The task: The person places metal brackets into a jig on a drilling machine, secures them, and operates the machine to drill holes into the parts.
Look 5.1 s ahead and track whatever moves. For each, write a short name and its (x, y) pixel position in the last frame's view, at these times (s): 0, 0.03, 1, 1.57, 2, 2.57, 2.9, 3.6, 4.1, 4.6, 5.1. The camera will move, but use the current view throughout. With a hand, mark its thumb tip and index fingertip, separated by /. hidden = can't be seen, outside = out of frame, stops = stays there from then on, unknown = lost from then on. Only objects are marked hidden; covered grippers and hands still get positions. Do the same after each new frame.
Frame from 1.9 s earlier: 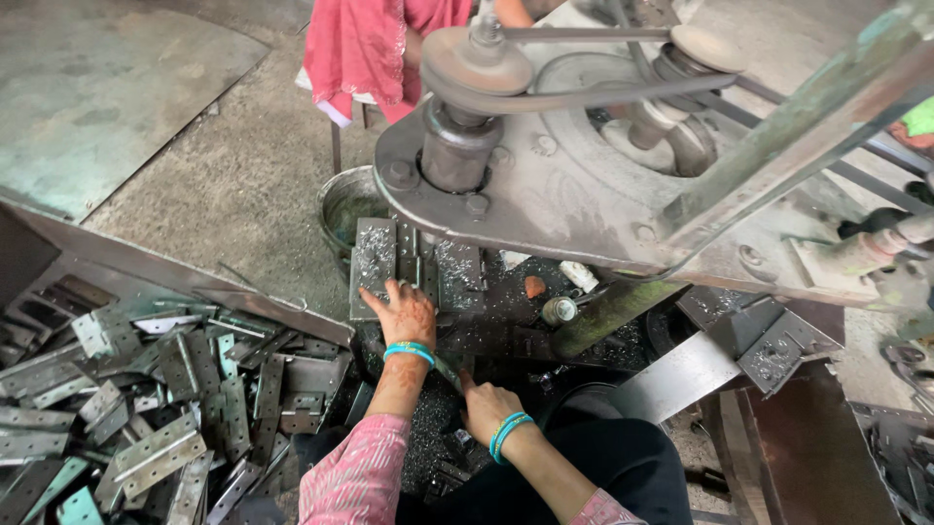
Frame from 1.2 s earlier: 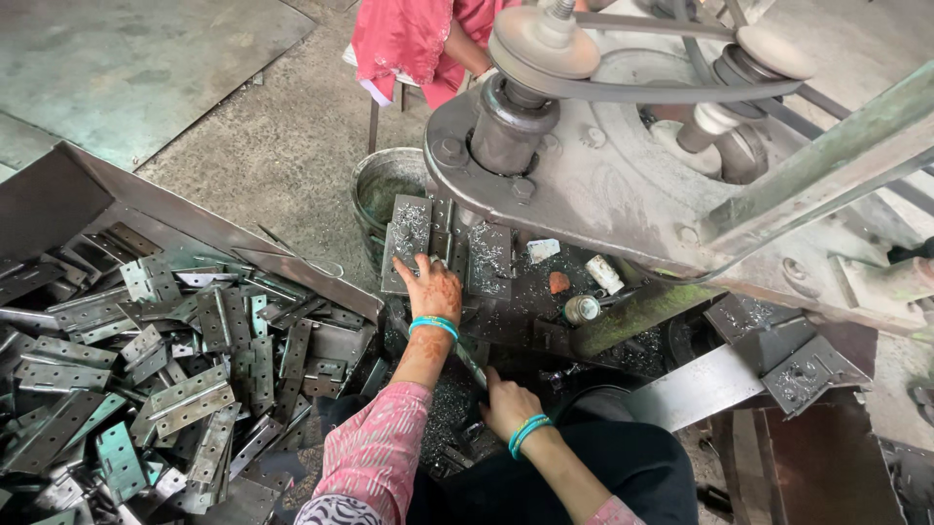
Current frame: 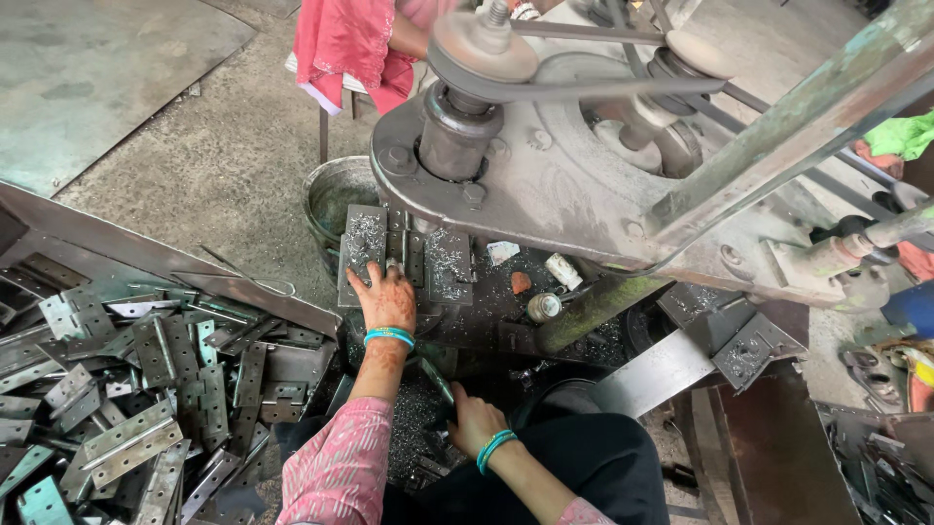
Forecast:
steel hinge bracket: (406, 258) (405, 257) (406, 246) (409, 252) (406, 241) (411, 241) (412, 237) (405, 247) (400, 292) (419, 301) (448, 281)
left hand: (401, 291)/(397, 281) (401, 291)/(397, 281) (406, 286)/(402, 280) (404, 287)/(402, 281) (400, 283)/(397, 275) (404, 278)/(400, 264) (412, 277)/(406, 264) (401, 290)/(397, 277) (403, 330)/(400, 308) (408, 316)/(408, 297) (413, 291)/(410, 276)
right hand: (453, 426)/(456, 380) (453, 424)/(456, 378) (458, 409)/(463, 369) (457, 411)/(461, 371) (450, 430)/(457, 385) (452, 433)/(460, 391) (460, 416)/(464, 373) (452, 423)/(457, 388) (448, 419)/(455, 386) (441, 408)/(454, 374) (460, 302)/(469, 283)

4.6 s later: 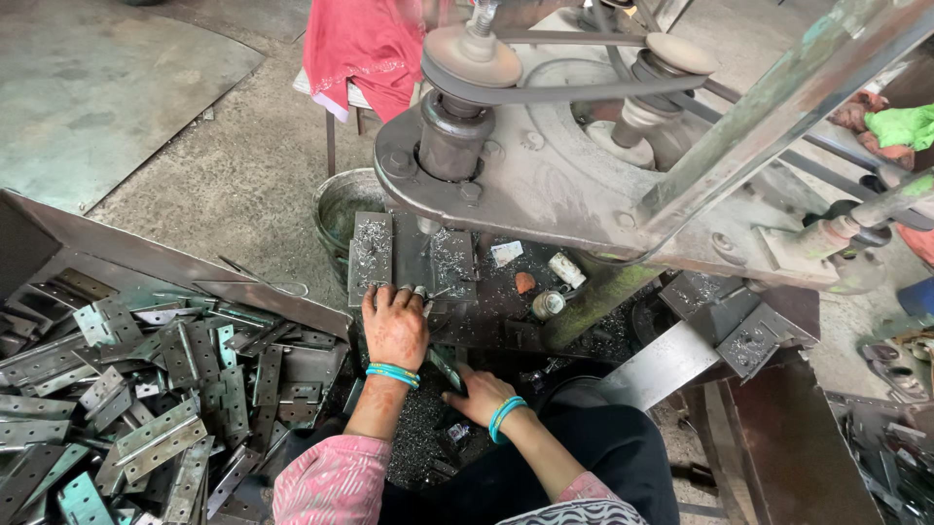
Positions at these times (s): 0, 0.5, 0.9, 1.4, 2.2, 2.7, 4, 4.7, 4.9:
steel hinge bracket: (426, 296) (453, 277) (417, 280) (417, 271) (420, 255) (414, 254) (416, 237) stops
left hand: (416, 310)/(416, 292) (421, 287)/(417, 273) (404, 300)/(395, 279) (419, 300)/(414, 290) (420, 283)/(416, 278) (415, 291)/(412, 285) (414, 278)/(408, 268) (407, 272)/(401, 257) (410, 271)/(404, 258)
right hand: (449, 400)/(462, 369) (466, 297)/(473, 279) (432, 317)/(416, 296) (458, 398)/(461, 348) (467, 411)/(473, 373) (462, 409)/(467, 374) (458, 410)/(464, 372) (455, 424)/(462, 380) (453, 429)/(463, 388)

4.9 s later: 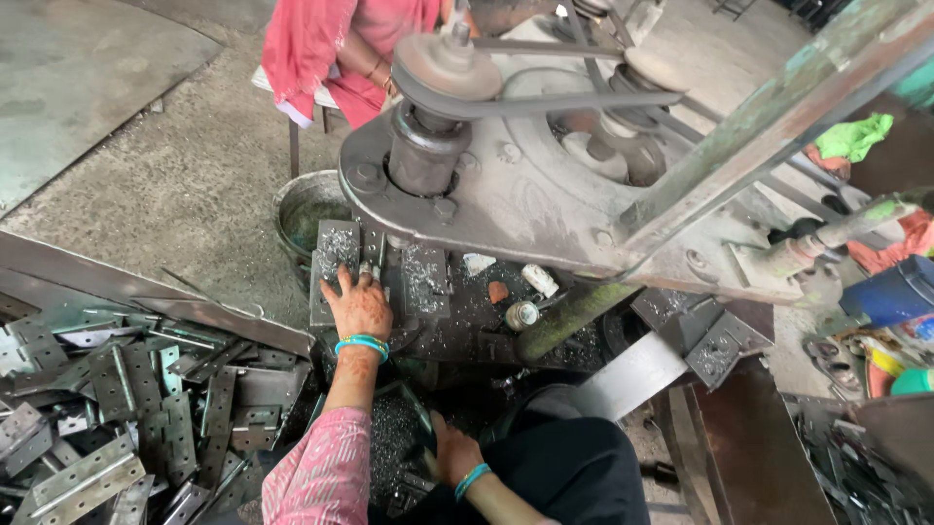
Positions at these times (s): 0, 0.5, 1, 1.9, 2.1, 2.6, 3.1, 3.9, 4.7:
steel hinge bracket: (381, 257) (300, 320) outside hidden hidden hidden hidden hidden hidden
steel hinge bracket: hidden hidden hidden (220, 427) (318, 357) (379, 310) (381, 303) (373, 278) (371, 258)
bent metal drill lever handle: (422, 414) (409, 391) (409, 387) (414, 391) (410, 394) (416, 394) (417, 392) (417, 407) (408, 405)
left hand: (376, 295)/(371, 280) (331, 339)/(318, 308) outside/(134, 521) (225, 437)/(221, 429) (307, 374)/(300, 350) (353, 337)/(361, 314) (381, 342)/(376, 320) (379, 332)/(376, 321) (370, 324)/(367, 311)
right hand: (426, 460)/(436, 414) (421, 426)/(428, 394) (421, 420)/(425, 388) (425, 426)/(430, 394) (423, 432)/(429, 399) (427, 435)/(432, 400) (428, 434)/(434, 395) (429, 454)/(436, 408) (425, 450)/(429, 408)

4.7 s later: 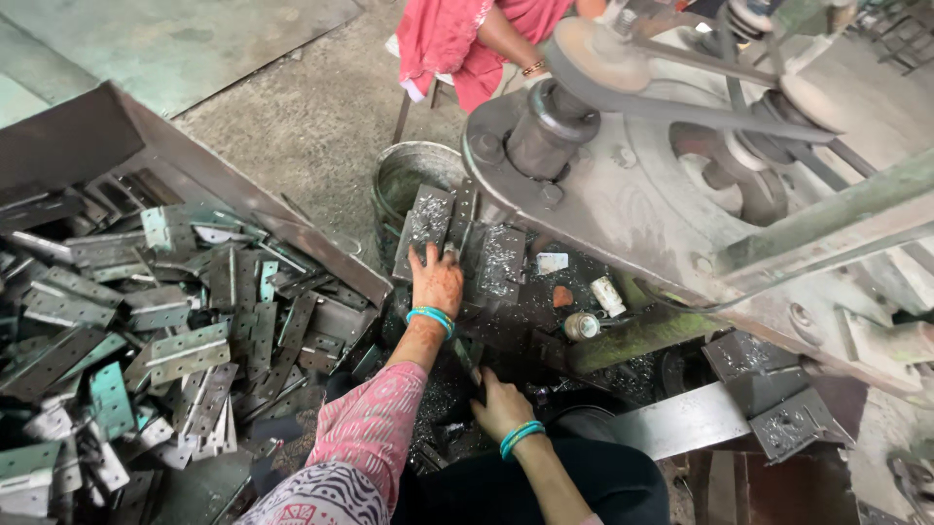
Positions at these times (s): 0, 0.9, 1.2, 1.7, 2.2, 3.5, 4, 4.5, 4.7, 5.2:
steel hinge bracket: (468, 216) (459, 223) (463, 227) (461, 229) (459, 265) (472, 268) (472, 254) (468, 251) (468, 251) (474, 241)
bent metal drill lever handle: (467, 360) (452, 379) (461, 358) (457, 382) (473, 357) (479, 353) (484, 354) (480, 363) (481, 365) (483, 357)
left hand: (453, 275)/(452, 264) (443, 257)/(435, 246) (450, 257)/(444, 240) (445, 255)/(443, 239) (449, 302)/(445, 295) (463, 281)/(459, 258) (465, 276)/(462, 266) (460, 282)/(456, 274) (461, 282)/(456, 274) (465, 271)/(463, 259)
right hand: (474, 404)/(485, 368) (452, 415)/(469, 380) (466, 406)/(482, 365) (455, 430)/(472, 391) (476, 397)/(491, 365) (484, 317)/(483, 289) (489, 395)/(496, 349) (482, 399)/(494, 368) stops

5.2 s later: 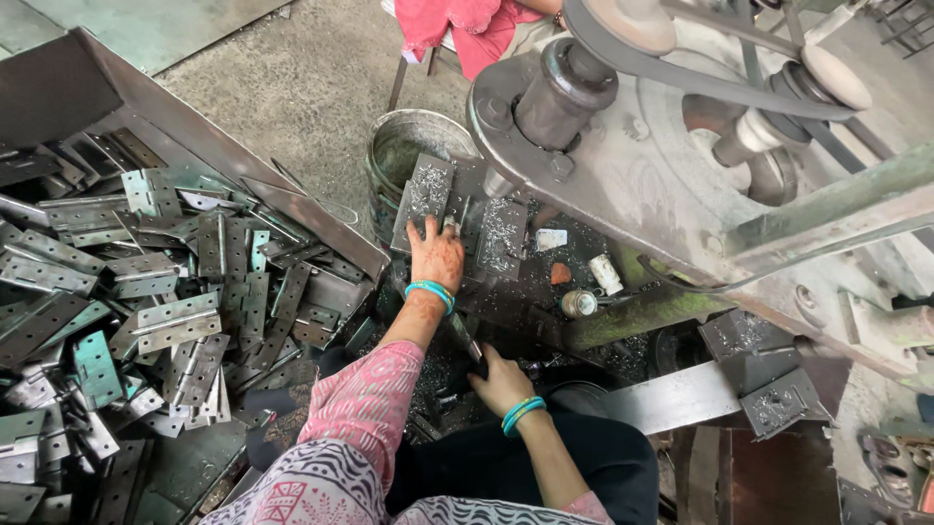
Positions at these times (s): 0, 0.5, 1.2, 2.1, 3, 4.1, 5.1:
steel hinge bracket: (463, 220) (462, 211) (464, 195) (302, 289) (206, 405) stops
steel hinge bracket: hidden hidden hidden hidden (228, 343) (454, 236) (459, 188)
left hand: (452, 251)/(450, 239) (452, 242)/(450, 230) (456, 247)/(451, 229) (324, 306)/(312, 279) (234, 361)/(221, 337) (446, 284)/(444, 268) (453, 249)/(449, 239)

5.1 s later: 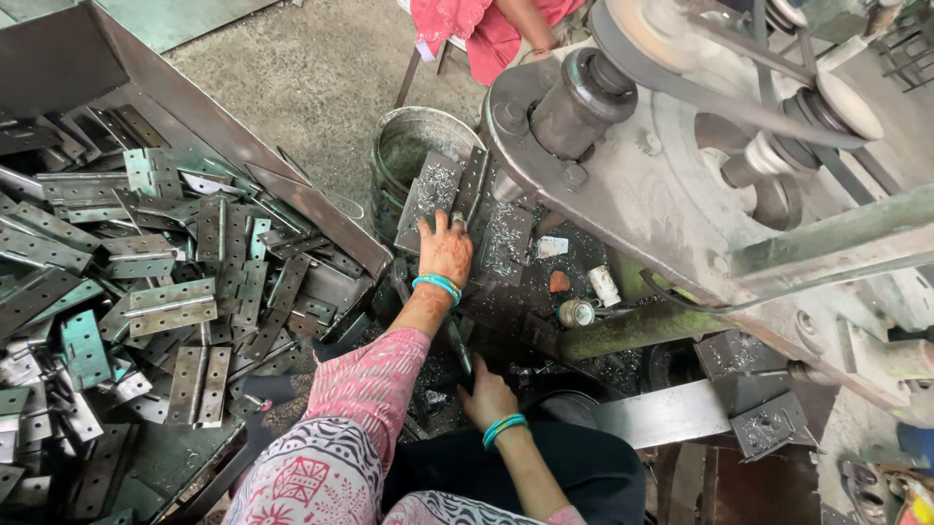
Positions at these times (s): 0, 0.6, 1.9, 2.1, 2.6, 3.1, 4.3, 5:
steel hinge bracket: (474, 187) (475, 201) (468, 233) (464, 248) (472, 246) (465, 253) (475, 215) (476, 209)
left hand: (463, 248)/(460, 237) (464, 234)/(462, 223) (456, 274)/(453, 268) (453, 283)/(453, 271) (456, 266)/(461, 246) (440, 243)/(446, 212) (465, 244)/(463, 233) (466, 245)/(462, 233)
right hand: (460, 387)/(476, 352) (459, 391)/(476, 356) (464, 379)/(479, 353) (466, 377)/(481, 352) (473, 343)/(494, 308) (487, 285)/(495, 269) (460, 388)/(476, 351) (448, 399)/(467, 363)

